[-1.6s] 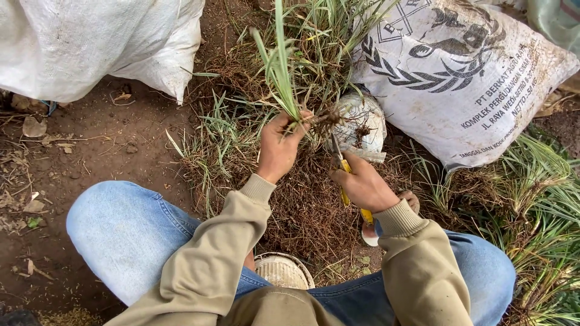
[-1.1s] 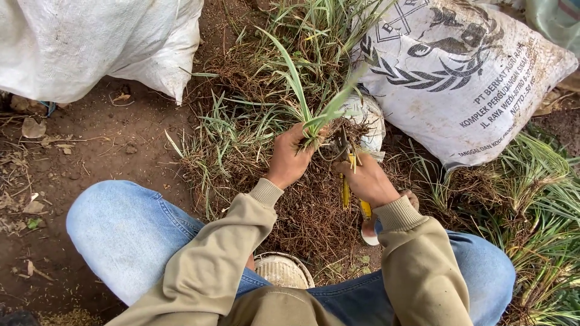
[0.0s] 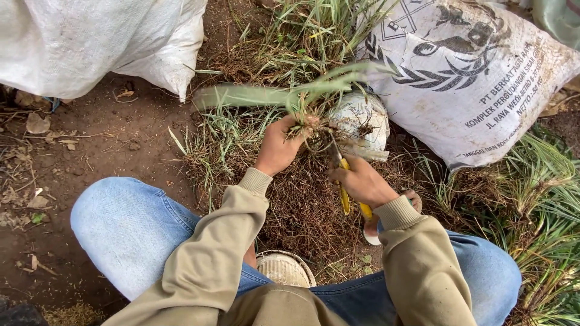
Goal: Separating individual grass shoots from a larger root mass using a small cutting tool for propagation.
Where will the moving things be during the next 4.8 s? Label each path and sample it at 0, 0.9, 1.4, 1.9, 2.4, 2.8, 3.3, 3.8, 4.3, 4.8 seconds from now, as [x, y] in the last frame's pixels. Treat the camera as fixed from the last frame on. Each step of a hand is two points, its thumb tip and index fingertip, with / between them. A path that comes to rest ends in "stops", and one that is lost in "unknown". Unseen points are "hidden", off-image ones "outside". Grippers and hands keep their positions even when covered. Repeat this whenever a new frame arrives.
yellow-handled pruning shears: [344, 166] [383, 140] [366, 147] [356, 155] [359, 148] [361, 145] [366, 143] [367, 146] [387, 141] [378, 145]
long-leaved grass shoot with roots: [304, 115] [310, 121] [297, 113] [259, 100] [321, 126] [322, 126] [335, 127] [333, 145] [337, 124] [326, 124]
left hand: [307, 131]/[312, 126] [312, 124]/[311, 127] [302, 114]/[300, 116] [272, 98]/[269, 103] [322, 135]/[321, 131] [317, 133]/[319, 125] [330, 141]/[337, 141] [330, 153]/[332, 152] [268, 112]/[265, 128] [319, 129]/[316, 134]
right hand: [333, 172]/[333, 175] [359, 142]/[363, 130] [349, 161]/[351, 144] [343, 162]/[354, 146] [339, 153]/[342, 140] [340, 154]/[343, 139] [348, 151]/[357, 136] [345, 160]/[347, 140] [360, 148]/[366, 132] [354, 151]/[360, 131]

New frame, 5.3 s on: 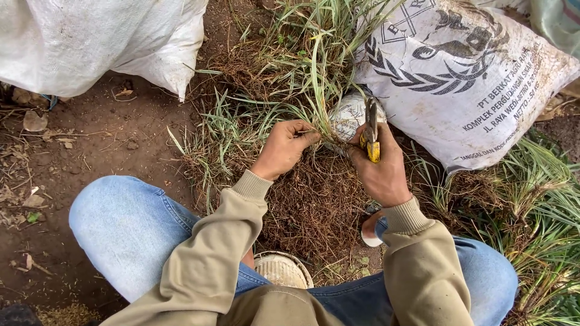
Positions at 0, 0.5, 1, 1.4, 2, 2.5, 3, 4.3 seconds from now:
yellow-handled pruning shears: [372, 148] [403, 147] [371, 160] [360, 165] [366, 159] [382, 144] [375, 148] [388, 152]
long-leaved grass shoot with roots: [324, 127] [352, 124] [318, 131] [317, 134] [320, 134] [344, 126] [332, 135] [330, 136]
left hand: [321, 133]/[320, 138] [274, 114]/[271, 113] [305, 121]/[309, 108] [310, 132]/[312, 120] [314, 131]/[314, 135] [305, 122]/[308, 129] [318, 142]/[326, 146] [315, 130]/[314, 130]
right hand: [353, 152]/[357, 134] [374, 150]/[384, 131] [355, 160]/[358, 138] [351, 162]/[350, 139] [353, 157]/[354, 136] [370, 143]/[372, 126] [374, 146]/[377, 125] [369, 156]/[370, 140]

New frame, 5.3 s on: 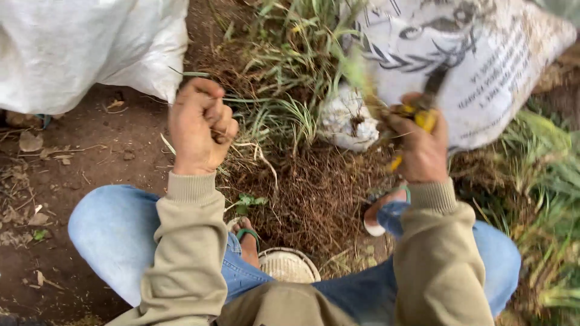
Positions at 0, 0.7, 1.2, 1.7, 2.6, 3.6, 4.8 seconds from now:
yellow-handled pruning shears: [422, 114] [383, 137] [461, 118] [576, 224] [522, 137] [504, 131] [336, 159]
long-leaved grass shoot with roots: [364, 89] [342, 124] [407, 101] hidden hidden hidden hidden
small thin grass shoot: hidden hidden hidden hidden [331, 156] [311, 148] [319, 150]
left hand: [223, 99]/[229, 96] [323, 135]/[333, 133] [263, 140]/[261, 129] [291, 157]/[288, 155] [334, 171]/[334, 172] [318, 167]/[312, 163] [313, 143]/[320, 136]
right hand: [391, 122]/[404, 105] [357, 145]/[364, 126] [435, 124]/[446, 105] [571, 171]/[563, 170] [500, 141]/[508, 138] [481, 137]/[494, 125] [338, 169]/[334, 145]

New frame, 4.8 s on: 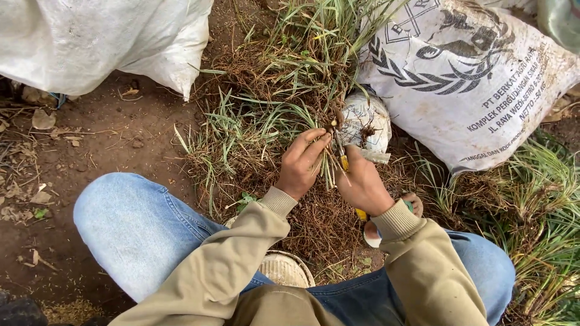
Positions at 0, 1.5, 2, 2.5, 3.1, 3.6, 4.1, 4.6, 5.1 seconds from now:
yellow-handled pruning shears: [344, 163] [385, 144] [391, 145] [422, 138] [393, 137] [304, 170] [307, 165] [308, 168] [312, 165]
small thin grass shoot: [328, 152] [312, 128] [369, 139] [393, 133] [275, 102] [230, 112] [244, 130] stops
left hand: [323, 145]/[330, 139] [321, 134]/[322, 137] [356, 174]/[359, 169] [331, 148]/[337, 137] [298, 116]/[295, 123] [248, 114]/[253, 120] [260, 130]/[263, 140] stops
right hand: [346, 174]/[343, 149] [364, 152]/[365, 142] [373, 153]/[374, 139] [386, 141]/[396, 122] [359, 133]/[375, 117] [297, 177]/[295, 156] [299, 171]/[299, 156] [302, 173]/[296, 157] [305, 172]/[300, 155]

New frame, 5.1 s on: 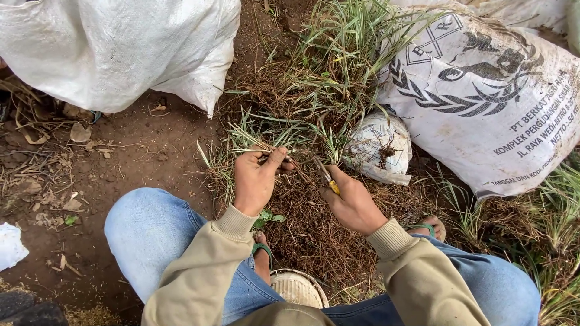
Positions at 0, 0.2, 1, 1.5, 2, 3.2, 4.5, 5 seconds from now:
yellow-handled pruning shears: [333, 185] [332, 186] [336, 185] [331, 184] [338, 186] [332, 184] [479, 161] [537, 203]
small thin grass shoot: [269, 151] [266, 147] [256, 143] [266, 148] [272, 148] [283, 160] [443, 155] hidden
left hand: [282, 149]/[284, 158] [276, 146]/[280, 153] [269, 140]/[272, 146] [280, 147]/[281, 155] [285, 149]/[286, 157] [304, 166]/[298, 171] [225, 79]/[233, 89] [304, 161]/[305, 168]
right hand: [326, 192]/[321, 174] [325, 193]/[322, 180] [324, 186]/[322, 179] [320, 187]/[321, 187] [325, 184]/[327, 173] [324, 186]/[327, 173] [452, 165]/[463, 157] unknown

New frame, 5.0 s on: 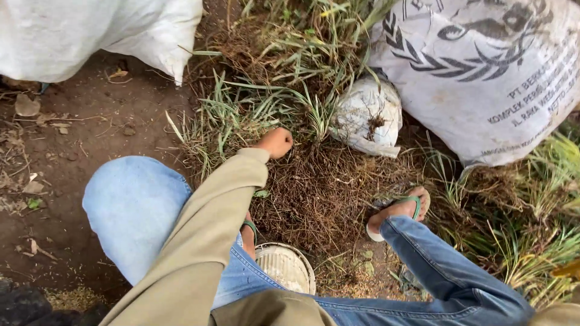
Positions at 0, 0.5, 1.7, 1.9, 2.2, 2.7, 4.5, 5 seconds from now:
yellow-handled pruning shears: [536, 196] [574, 225] [370, 199] [367, 197] [362, 204] [358, 203] hidden [527, 204]
leafy striped grass tuft: [319, 120] [336, 127] [313, 151] [324, 168] [333, 175] [306, 143] hidden hidden
left hand: [287, 141]/[288, 149] [324, 160]/[322, 156] [322, 157]/[314, 163] [328, 170]/[323, 174] [334, 175]/[326, 183] [308, 153]/[307, 149] [298, 169]/[293, 154] [312, 177]/[315, 162]

